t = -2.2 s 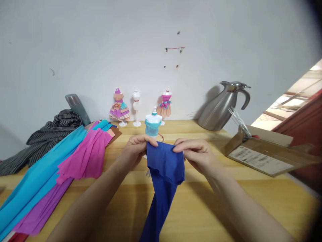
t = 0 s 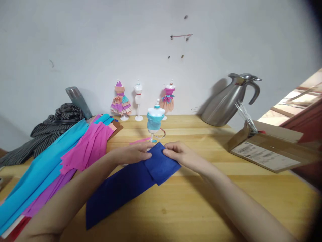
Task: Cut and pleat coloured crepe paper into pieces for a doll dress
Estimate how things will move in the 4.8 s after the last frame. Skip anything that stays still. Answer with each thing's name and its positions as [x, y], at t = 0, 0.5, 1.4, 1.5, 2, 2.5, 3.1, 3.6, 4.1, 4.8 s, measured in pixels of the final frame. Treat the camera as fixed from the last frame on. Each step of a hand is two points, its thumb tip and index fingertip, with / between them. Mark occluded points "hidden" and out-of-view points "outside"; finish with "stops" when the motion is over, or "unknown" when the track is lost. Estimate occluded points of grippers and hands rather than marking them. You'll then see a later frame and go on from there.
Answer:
dark blue crepe paper strip: [135, 179] [128, 181] [129, 182] [129, 181] [130, 186] [129, 184] [129, 185] [128, 183] [127, 183] [124, 184]
small thread snips: hidden hidden hidden hidden [160, 148] [161, 153] [169, 146] [160, 164] [165, 155] [156, 177]
left hand: [154, 156]/[159, 148] [153, 154]/[149, 159] [151, 154]/[150, 158] [151, 153]/[150, 159] [155, 161]/[150, 166] [152, 166]/[151, 163] [152, 165]/[152, 163] [152, 162]/[151, 162] unknown
right hand: [162, 150]/[164, 159] [153, 152]/[160, 159] [162, 164]/[155, 165] [163, 163]/[157, 164] [160, 157]/[161, 155] [155, 163]/[157, 161] [164, 158]/[163, 154] [163, 164]/[157, 165] [159, 157]/[162, 162] [153, 177]/[145, 177]

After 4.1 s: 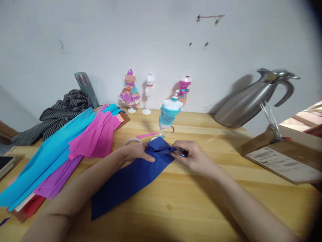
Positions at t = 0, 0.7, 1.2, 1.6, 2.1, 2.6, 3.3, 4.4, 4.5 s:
dark blue crepe paper strip: [135, 175] [132, 176] [136, 174] [138, 177] [135, 183] [134, 184] [135, 185] [144, 187] [144, 186]
small thread snips: [181, 152] [169, 174] [173, 146] [175, 146] [171, 150] [172, 147] [171, 147] [174, 143] [174, 143]
right hand: [171, 152]/[173, 158] [163, 172]/[154, 172] [165, 148]/[172, 158] [165, 151]/[172, 158] [163, 154]/[167, 158] [166, 152]/[163, 154] [162, 150]/[166, 155] [164, 144]/[167, 147] [164, 144]/[168, 149]

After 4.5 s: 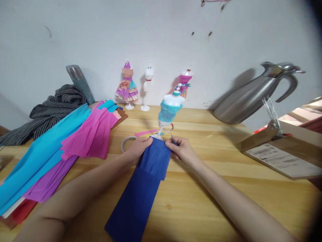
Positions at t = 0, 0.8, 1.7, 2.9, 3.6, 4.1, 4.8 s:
dark blue crepe paper strip: [142, 187] [140, 188] [141, 186] [138, 180] [136, 180] [140, 176] [138, 181]
small thread snips: [174, 141] [173, 142] [173, 141] [184, 141] [173, 153] [185, 140] [187, 144]
left hand: [156, 138]/[154, 147] [158, 140]/[158, 146] [159, 144]/[159, 148] [159, 150]/[159, 150] [158, 146]/[161, 148] [148, 127]/[160, 147] [158, 149]/[157, 153]
right hand: [163, 142]/[168, 147] [163, 143]/[169, 150] [164, 142]/[168, 147] [174, 146]/[174, 147] [168, 155]/[159, 150] [174, 144]/[174, 146] [176, 148]/[175, 148]

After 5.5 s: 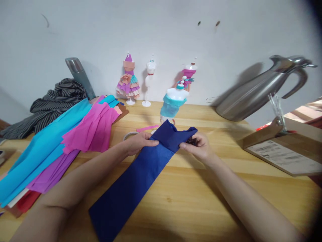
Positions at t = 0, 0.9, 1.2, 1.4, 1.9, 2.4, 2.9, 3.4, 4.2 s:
dark blue crepe paper strip: [141, 175] [133, 116] [135, 121] [142, 130] [153, 146] [159, 138] [159, 148] stops
small thread snips: [192, 141] [173, 145] [178, 143] [185, 141] [192, 131] [197, 137] [193, 139] [192, 139] [190, 139]
left hand: [161, 144]/[160, 148] [118, 94]/[116, 93] [118, 99]/[114, 98] [122, 108]/[118, 101] [131, 122]/[122, 125] [165, 143]/[162, 147] [167, 137]/[163, 139] [165, 137]/[163, 138] [164, 140]/[165, 135]
right hand: [179, 145]/[178, 145] [163, 155]/[161, 155] [167, 153]/[166, 149] [172, 151]/[163, 134] [175, 139]/[168, 140] [178, 137]/[179, 139] [175, 138]/[178, 143] [173, 139]/[178, 144] [173, 139]/[174, 141]

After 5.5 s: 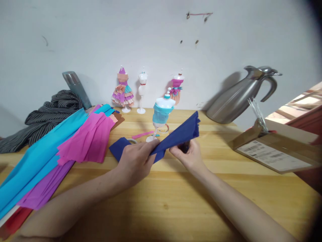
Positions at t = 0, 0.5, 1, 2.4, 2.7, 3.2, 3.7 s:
dark blue crepe paper strip: [161, 146] [168, 143] [146, 155] [134, 165] [129, 166] [129, 167] [132, 168]
small thread snips: [184, 147] hidden hidden [179, 172] [184, 163] [190, 161] [180, 156]
left hand: [155, 153]/[161, 145] [154, 147]/[156, 149] [145, 149]/[141, 149] [147, 184]/[148, 177] [154, 169]/[151, 166] [152, 177]/[151, 168] [147, 160]/[147, 157]

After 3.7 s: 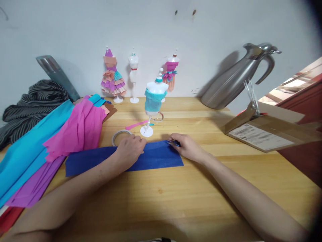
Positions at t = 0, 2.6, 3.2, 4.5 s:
dark blue crepe paper strip: [126, 159] hidden [147, 173] [145, 175]
small thread snips: [174, 143] [191, 146] [180, 149] [175, 155]
right hand: [172, 144]/[169, 145] [192, 150]/[184, 151] [177, 153]/[188, 161] [172, 155]/[171, 161]

